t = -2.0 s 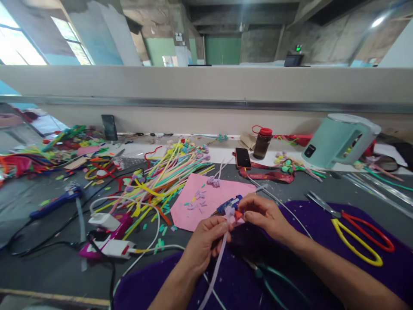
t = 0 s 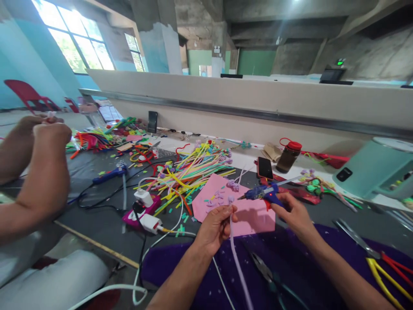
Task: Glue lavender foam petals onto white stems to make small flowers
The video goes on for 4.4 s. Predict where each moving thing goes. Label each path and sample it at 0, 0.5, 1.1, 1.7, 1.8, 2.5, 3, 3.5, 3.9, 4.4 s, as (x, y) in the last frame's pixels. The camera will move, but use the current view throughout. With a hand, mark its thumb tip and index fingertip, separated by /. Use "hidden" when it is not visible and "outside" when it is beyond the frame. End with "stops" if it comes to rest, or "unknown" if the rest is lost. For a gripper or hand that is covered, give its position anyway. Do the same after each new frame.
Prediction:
pale lavender pipe-cleaner stem with flower head: (234, 255) (235, 254) (233, 257) (231, 257) (231, 257) (231, 257) (231, 257) (234, 255) (229, 247) (230, 248)
blue hot glue gun with red trigger: (263, 193) (277, 200) (281, 226) (274, 225) (273, 225) (274, 225) (274, 223) (272, 209) (249, 228) (250, 233)
left hand: (232, 208)/(236, 210) (239, 212)/(241, 217) (244, 217)/(242, 226) (243, 217)/(241, 226) (243, 217)/(242, 226) (243, 217)/(241, 226) (243, 217)/(241, 227) (235, 214)/(238, 220) (233, 212)/(232, 219) (242, 218)/(239, 229)
right hand: (273, 205)/(274, 203) (279, 221)/(273, 213) (297, 243)/(280, 220) (292, 242)/(277, 222) (291, 242)/(276, 222) (289, 241)/(275, 221) (291, 239)/(276, 220) (286, 221)/(277, 199) (267, 242)/(253, 220) (274, 214)/(272, 217)

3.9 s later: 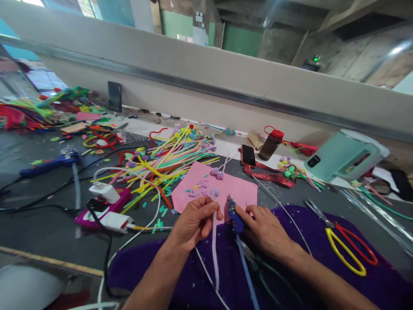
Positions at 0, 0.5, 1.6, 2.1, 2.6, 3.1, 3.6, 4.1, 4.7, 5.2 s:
pale lavender pipe-cleaner stem with flower head: (214, 242) (215, 242) (223, 234) (229, 231) (226, 229) (228, 230) (231, 232) (228, 234) (221, 233) (219, 235)
small lavender petal: hidden hidden (239, 194) (233, 194) (232, 194) (240, 193) (234, 200) stops
left hand: (218, 205)/(217, 211) (228, 210)/(224, 221) (233, 192)/(232, 202) (232, 196)/(231, 207) (229, 194)/(228, 206) (230, 194)/(230, 206) (234, 197)/(233, 210) (234, 198)/(232, 210) (233, 199)/(230, 210) (232, 198)/(228, 209)
right hand: (250, 228)/(237, 209) (257, 201)/(254, 204) (241, 193)/(239, 189) (237, 197)/(234, 192) (235, 197)/(234, 194) (238, 197)/(239, 198) (238, 203)/(238, 208) (236, 204)/(237, 206) stops

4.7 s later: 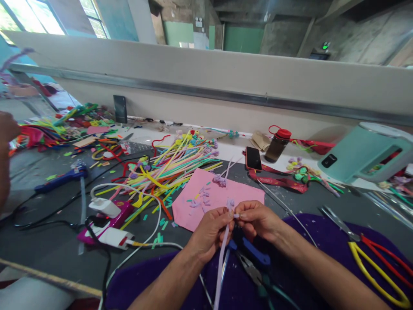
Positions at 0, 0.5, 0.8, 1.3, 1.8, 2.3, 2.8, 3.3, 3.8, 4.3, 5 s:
pale lavender pipe-cleaner stem with flower head: (221, 255) (219, 257) (218, 257) (217, 256) (215, 259) (217, 262) (216, 264) (215, 265) (215, 266) (228, 257) (230, 252)
small lavender petal: (236, 215) (235, 214) (236, 216) (235, 215) (246, 209) (244, 218) (242, 218) (243, 221) (243, 222) (240, 209) hidden
left hand: (235, 213)/(231, 226) (233, 212)/(229, 224) (234, 212)/(230, 224) (234, 215)/(231, 225) (237, 221)/(239, 226) (239, 227)/(241, 233) (240, 228)/(241, 234) (243, 232)/(241, 236) (243, 234)/(240, 237) (240, 221)/(235, 231) (238, 221)/(233, 227)
right hand: (240, 216)/(238, 218) (238, 216)/(238, 218) (240, 219)/(239, 220) (240, 218)/(238, 217) (252, 207)/(250, 210) (249, 216)/(249, 219) (248, 219)/(247, 222) (249, 220)/(247, 224) (249, 221)/(245, 225) (254, 203)/(246, 198) (243, 213)/(244, 214)

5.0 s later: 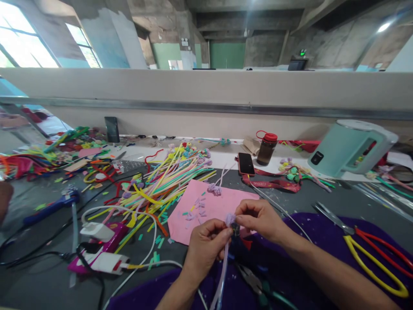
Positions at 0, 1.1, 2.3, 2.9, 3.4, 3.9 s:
pale lavender pipe-cleaner stem with flower head: (225, 263) (218, 268) (221, 277) (222, 282) (223, 280) (220, 271)
left hand: (232, 229)/(228, 236) (231, 226)/(227, 235) (233, 231)/(234, 236) (233, 233)/(235, 243) (232, 232)/(235, 240) (229, 226)/(230, 232)
right hand: (235, 220)/(237, 222) (238, 224)/(240, 227) (242, 226)/(242, 230) (241, 223)/(240, 230) (240, 223)/(240, 229) (241, 208)/(246, 222)

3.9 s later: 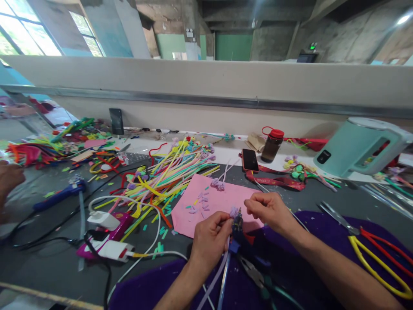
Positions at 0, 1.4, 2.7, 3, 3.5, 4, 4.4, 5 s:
pale lavender pipe-cleaner stem with flower head: (223, 263) (215, 268) (210, 282) (209, 282) (214, 250) (227, 256) (224, 264) (182, 253)
left hand: (233, 221)/(234, 226) (228, 223)/(233, 223) (234, 228)/(234, 225) (233, 226)/(234, 227) (220, 215)/(223, 218) (228, 222)/(227, 227) (221, 216)/(220, 223) (175, 200)/(176, 202)
right hand: (245, 203)/(251, 217) (233, 225)/(229, 206) (236, 220)/(232, 212) (234, 225)/(231, 209) (230, 232)/(227, 233) (225, 246)/(228, 252) (220, 269)/(216, 282) outside

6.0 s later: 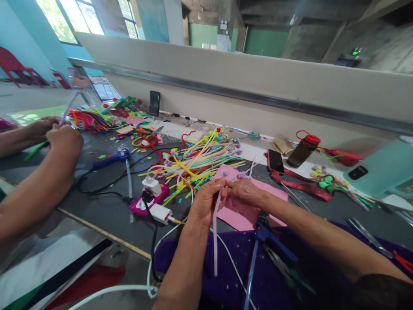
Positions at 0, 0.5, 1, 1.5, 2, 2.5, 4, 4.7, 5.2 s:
pale lavender pipe-cleaner stem with flower head: (215, 224) (233, 229) (247, 235) (246, 235) (247, 235) (243, 234) (252, 226) stops
blue hot glue gun with red trigger: (263, 231) (263, 231) (263, 231) (263, 231) (263, 231) (263, 231) (297, 212) (286, 213) (283, 213)
small lavender petal: hidden hidden (257, 198) (257, 198) (258, 200) (258, 200) (250, 191) stops
left hand: (226, 183)/(228, 185) (242, 189)/(243, 192) (257, 196)/(254, 207) (254, 195)/(252, 207) (258, 198)/(253, 209) (256, 198)/(251, 208) (248, 190)/(245, 198) (252, 192)/(250, 201) (250, 192)/(250, 201)
right hand: (231, 194)/(228, 195) (253, 196)/(252, 199) (261, 200)/(261, 202) (265, 193)/(260, 198) (261, 203)/(261, 204) (263, 202)/(262, 205) (308, 233)/(280, 215) (305, 232)/(285, 237) (298, 230)/(286, 238)

